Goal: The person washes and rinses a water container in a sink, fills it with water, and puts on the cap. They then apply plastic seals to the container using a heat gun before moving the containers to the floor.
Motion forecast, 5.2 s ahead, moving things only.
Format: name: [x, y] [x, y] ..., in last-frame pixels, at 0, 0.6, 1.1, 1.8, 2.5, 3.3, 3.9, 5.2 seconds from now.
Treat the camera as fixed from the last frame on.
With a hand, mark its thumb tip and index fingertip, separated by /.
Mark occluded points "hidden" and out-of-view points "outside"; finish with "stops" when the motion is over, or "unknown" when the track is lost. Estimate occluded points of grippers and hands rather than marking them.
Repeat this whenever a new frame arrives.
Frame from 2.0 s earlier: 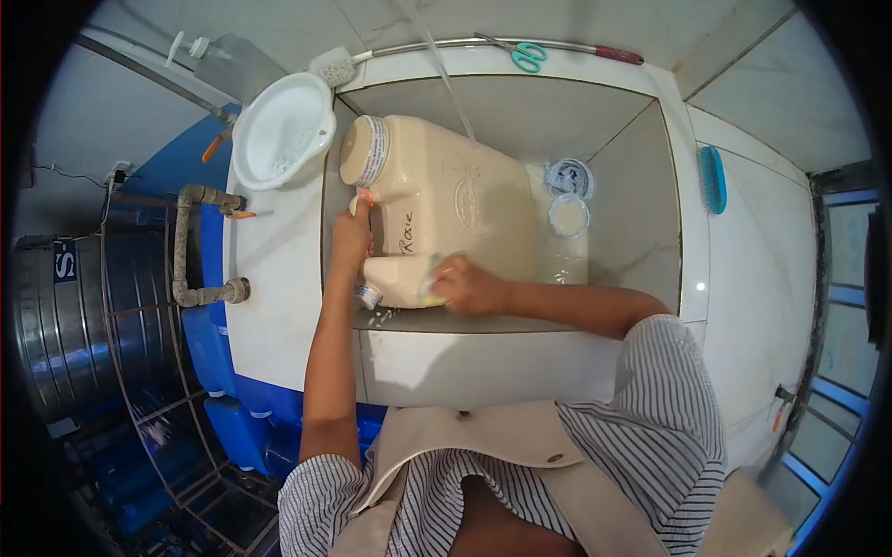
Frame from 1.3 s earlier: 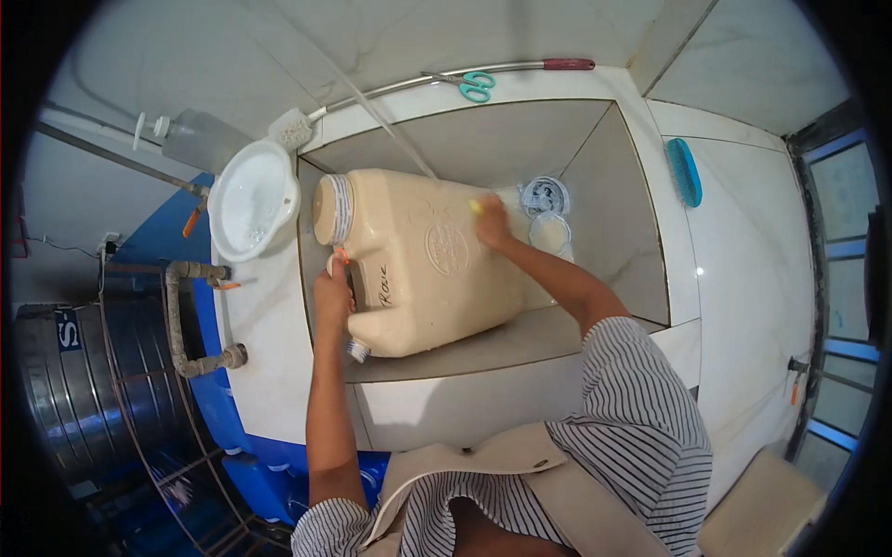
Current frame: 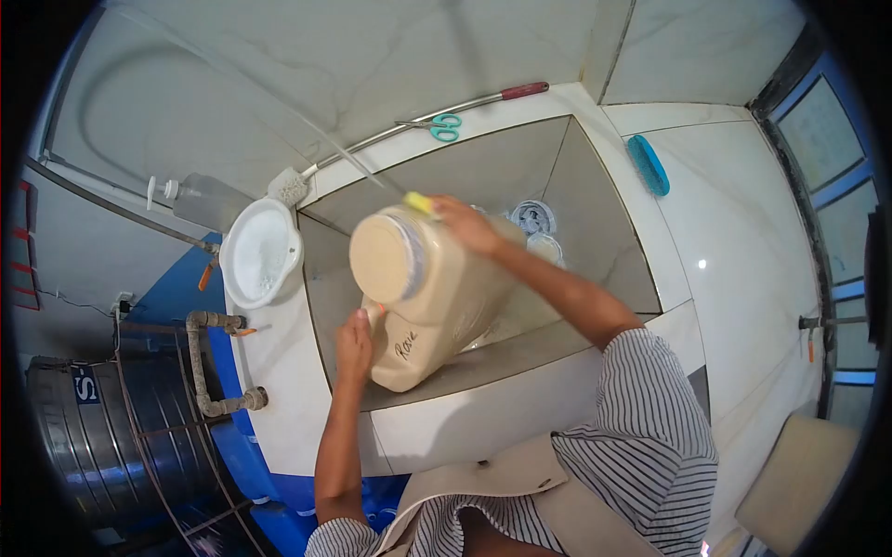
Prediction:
beige plastic water container: [435, 295] [491, 266] [480, 279] [457, 294] [438, 283] [418, 299] [423, 296] [408, 329]
yellow and green sponge: [421, 205] [465, 185] [511, 167] [475, 220] [390, 271] [495, 273] [410, 269] [276, 246]
left hand: [357, 311]/[367, 324] [506, 240]/[494, 224] [458, 248]/[444, 218] [422, 323]/[406, 296] [342, 279]/[348, 283] [336, 290]/[343, 299] [352, 285]/[353, 289] [386, 308]/[371, 298]
right hand: [435, 214]/[423, 204] [539, 232]/[526, 244] [522, 180]/[519, 162] [481, 218]/[469, 225] [395, 291]/[396, 253] [476, 285]/[495, 268] [404, 300]/[412, 259] [271, 237]/[273, 227]

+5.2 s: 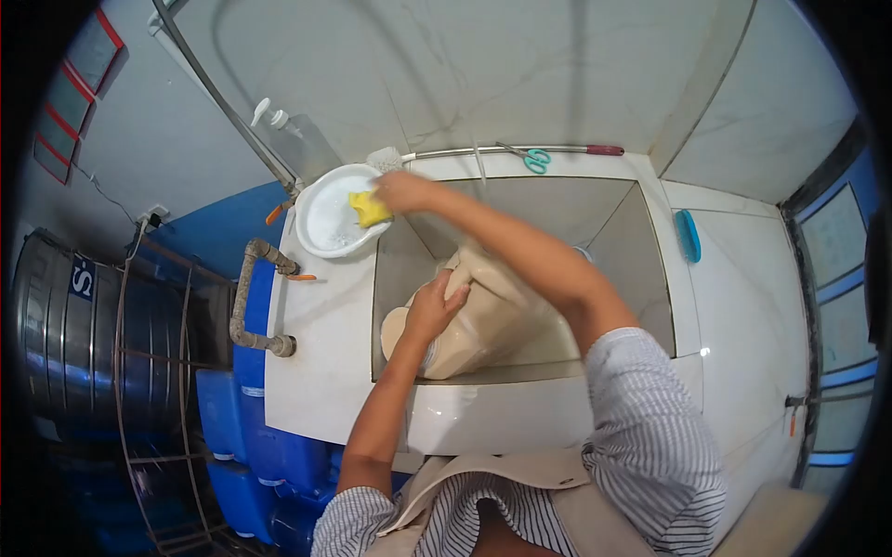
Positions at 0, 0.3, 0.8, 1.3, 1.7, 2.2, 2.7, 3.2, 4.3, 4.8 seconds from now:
beige plastic water container: [477, 313] [495, 286] [523, 282] [492, 282] [500, 279] [520, 264] [557, 290] [576, 317] [574, 321] [574, 324]
yellow and green sponge: [368, 209] [350, 205] stops
teal-handled scissors: [528, 156] [528, 156] [528, 156] [528, 156] [528, 156] [527, 158] [525, 159] [528, 225] [596, 263] [595, 264]
small beige spout cap: [462, 206] [462, 206] [462, 206] [462, 206] [462, 206] [462, 206] [462, 206] [568, 346] [549, 342] [555, 349]
small printed plastic seal: [449, 212] [449, 212] [449, 212] [449, 212] [449, 212] [449, 212] hidden hidden [561, 355] [567, 361]
left hand: [466, 289]/[451, 279] [463, 237]/[454, 227] [485, 211]/[467, 208] [434, 263]/[429, 277] [444, 257]/[432, 261] [494, 196]/[492, 186] [574, 318]/[587, 299] [560, 361]/[569, 342] [553, 352]/[541, 325] [560, 358]/[550, 333]
right hand: [377, 196]/[378, 190] [468, 167]/[465, 173] [470, 158]/[466, 166] [474, 155]/[470, 164] [480, 158]/[470, 170] [470, 155]/[463, 163] [527, 162]/[534, 159] [529, 224]/[540, 232] [597, 282]/[605, 274] [596, 280]/[602, 275]

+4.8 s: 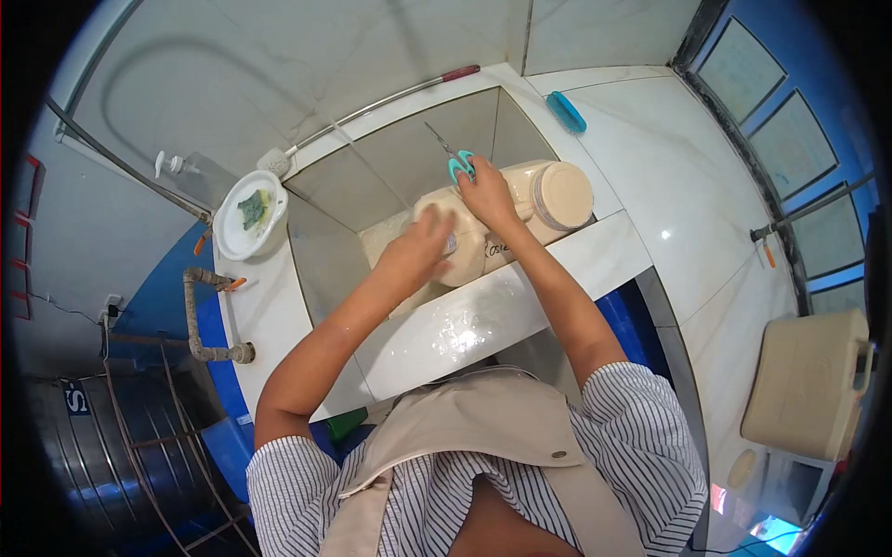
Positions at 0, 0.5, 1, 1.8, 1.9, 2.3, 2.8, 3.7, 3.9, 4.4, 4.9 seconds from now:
beige plastic water container: [485, 230] [486, 226] [483, 224] [478, 224] [478, 224] [478, 224] [478, 224] [478, 224] [478, 224] [478, 224] [455, 238]
teal-handled scissors: [454, 157] [455, 156] [455, 158] [435, 198] [406, 242] [377, 258] [370, 235] [325, 222] [330, 183] [375, 157] [561, 169]
small beige spout cap: [447, 244] [441, 243] [445, 244] [369, 218] [357, 219] [344, 226] [344, 246] [321, 263] [317, 263] [289, 282] [280, 312]
large beige screw lid: [563, 195] [563, 195] [563, 195] [563, 195] [563, 195] [563, 195] [563, 195] [563, 195] [563, 195] [563, 195] [520, 207]
small printed plastic seal: [450, 244] [447, 244] [449, 245] [373, 215] [361, 216] [351, 222] [353, 243] [340, 238] [343, 224] [382, 181] hidden
large printed plastic seal strip: [539, 201] [539, 201] [539, 201] [539, 201] [539, 201] [539, 201] [539, 201] [539, 201] [539, 201] [539, 201] [489, 213]
left hand: [451, 248]/[434, 230] [444, 230]/[433, 267] [448, 232]/[438, 246] [377, 211]/[376, 214] [364, 216]/[360, 213] [347, 229]/[342, 219] [348, 250]/[342, 242] [324, 270]/[317, 265] [323, 267]/[318, 262] [293, 274]/[282, 271] [360, 227]/[363, 217]
right hand: [461, 170]/[469, 166] [462, 171]/[470, 165] [461, 172]/[470, 163] [422, 204]/[427, 221] [404, 232]/[411, 260] [380, 250]/[386, 287] [359, 253]/[371, 253] [319, 229]/[322, 218] [332, 200]/[337, 193] [374, 166]/[384, 155] [541, 171]/[548, 177]

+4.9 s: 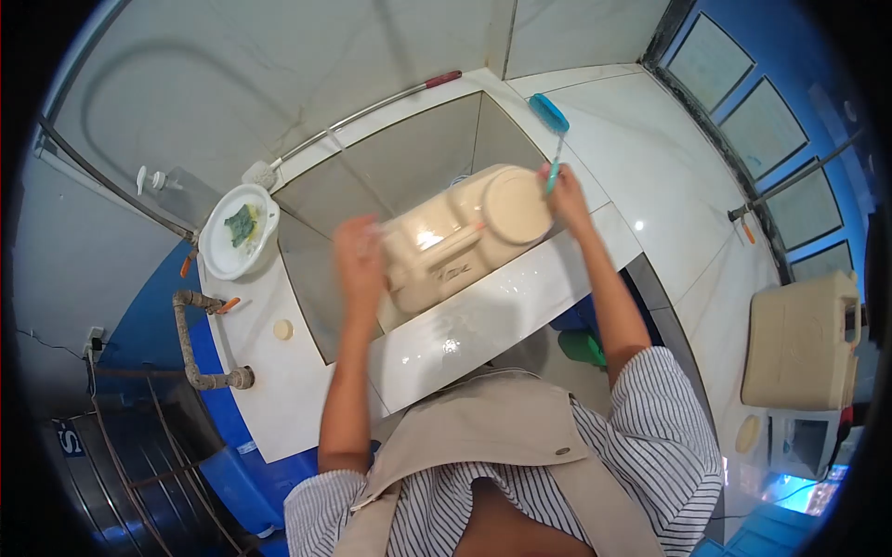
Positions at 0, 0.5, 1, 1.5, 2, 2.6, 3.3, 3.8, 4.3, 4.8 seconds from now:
beige plastic water container: [457, 240] [411, 269] [400, 273] [407, 269] [399, 273] stops
teal-handled scissors: [555, 167] [375, 234] [392, 153] [381, 231] [294, 200] [360, 268] [346, 223] [277, 271] [271, 254] [349, 134]
large beige screw lid: [516, 206] [401, 263] [403, 268] [398, 265] [350, 282] [329, 257] [315, 284] [308, 289] [293, 272] [296, 249]
large printed plastic seal strip: [488, 213] [464, 234] [438, 257] [382, 254] [318, 252] [296, 239] [288, 268] [272, 268] [270, 251] [322, 194]
left hand: [372, 232]/[373, 222] [381, 281]/[365, 267] [399, 285]/[375, 277] [386, 263]/[363, 266] [314, 267]/[321, 265] [301, 244]/[296, 238] [297, 267]/[287, 265] [288, 267]/[278, 251] [282, 259]/[269, 245] [290, 269]/[272, 268]
right hand: [538, 170]/[544, 175] [370, 243]/[381, 226] [382, 147]/[370, 154] [375, 237]/[382, 214] [279, 201]/[284, 218] [358, 263]/[367, 299] [333, 231]/[345, 243] [301, 262]/[288, 249] [292, 248]/[279, 232] [342, 149]/[343, 143]

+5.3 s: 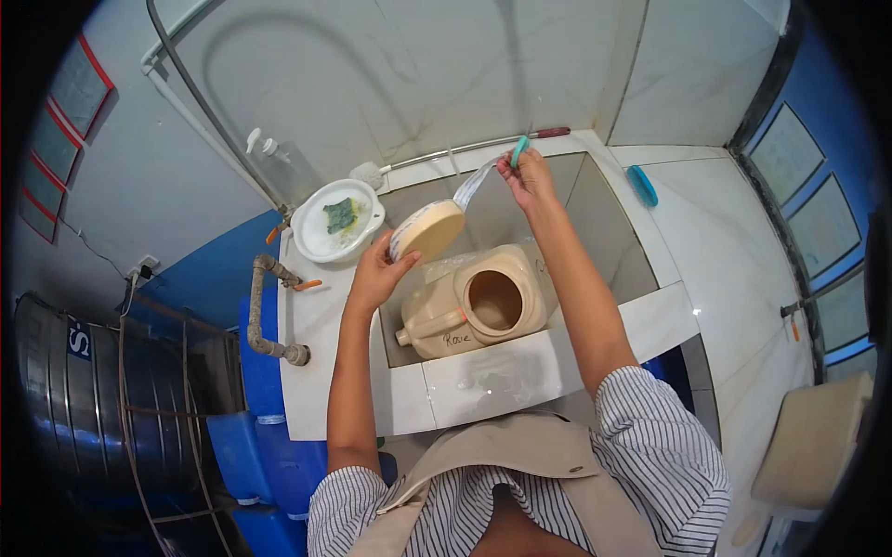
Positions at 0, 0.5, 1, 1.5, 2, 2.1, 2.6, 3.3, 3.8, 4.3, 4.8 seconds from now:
teal-handled scissors: [520, 148] [582, 176] [440, 239] [356, 292] stops
large beige screw lid: [428, 233] [401, 223] [334, 228] [336, 249] [444, 203] [442, 206] [400, 245] [381, 203] [392, 200] [405, 223] [412, 206]
large printed plastic seal strip: [471, 185] [490, 208] hidden hidden hidden hidden hidden hidden hidden hidden hidden
blue scrub brush: [641, 185] [641, 185] [641, 185] [641, 185] [540, 157] [470, 170] [395, 211] [412, 193] [408, 205] [429, 160] [454, 175]
left hand: [419, 256]/[412, 235] [388, 239]/[379, 223] [331, 251]/[325, 237] [331, 260]/[324, 246] [452, 218]/[444, 193] [449, 221]/[446, 204] [412, 245]/[412, 231] [359, 210]/[370, 197] [371, 214]/[378, 203] [381, 223]/[392, 215] [375, 218]/[386, 207]
right hand: [509, 153]/[511, 148] [567, 176]/[571, 175] [443, 243]/[450, 225] [444, 216]/[446, 216] [540, 175]/[547, 154] [468, 191]/[469, 161] [399, 228]/[393, 202] [411, 208]/[410, 173] [411, 227]/[403, 197] [424, 182]/[423, 156] [455, 149]/[434, 156]

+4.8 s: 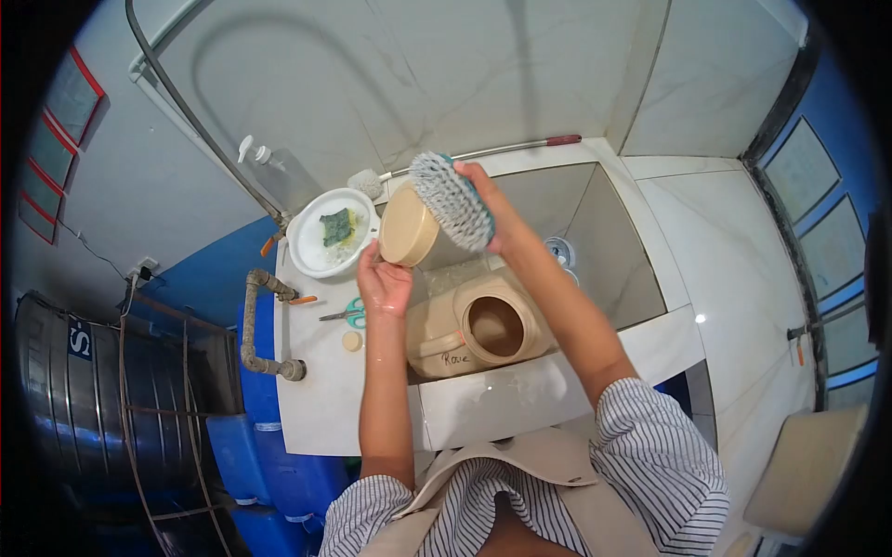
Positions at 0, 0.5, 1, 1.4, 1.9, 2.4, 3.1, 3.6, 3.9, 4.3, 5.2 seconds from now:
beige plastic water container: [481, 324] [481, 324] [481, 324] [481, 324] [481, 324] [481, 324] [484, 272] [492, 274] [483, 298] [519, 293] [483, 292]
yellow and green sponge: [337, 227] [337, 227] [337, 227] [337, 227] [337, 227] [337, 227] [337, 227] [326, 229] [380, 206] [551, 217] [474, 242]
large beige screw lid: [410, 224] [412, 220] [429, 211] [413, 213] [397, 265] [340, 330] stops
blue scrub brush: [452, 202] [455, 203] [491, 217] [441, 248] [533, 188] [646, 207] stops
left hand: [369, 239]/[381, 227] [392, 229]/[397, 220] [409, 234]/[398, 223] [405, 223]/[393, 212] [392, 272]/[364, 254] [320, 329]/[297, 331] [449, 250]/[437, 249] [450, 299]/[438, 292] [473, 296]/[456, 291] [530, 294]/[503, 289] [446, 273]/[435, 286]
right hand: [455, 169]/[431, 176] [443, 217]/[456, 187] [503, 181]/[477, 184] [446, 247]/[456, 216] [530, 199]/[537, 175] [547, 169]/[552, 166] [449, 169]/[444, 174] [332, 224]/[344, 209] [395, 213]/[381, 199] [552, 238]/[552, 230] [481, 257]/[475, 243]

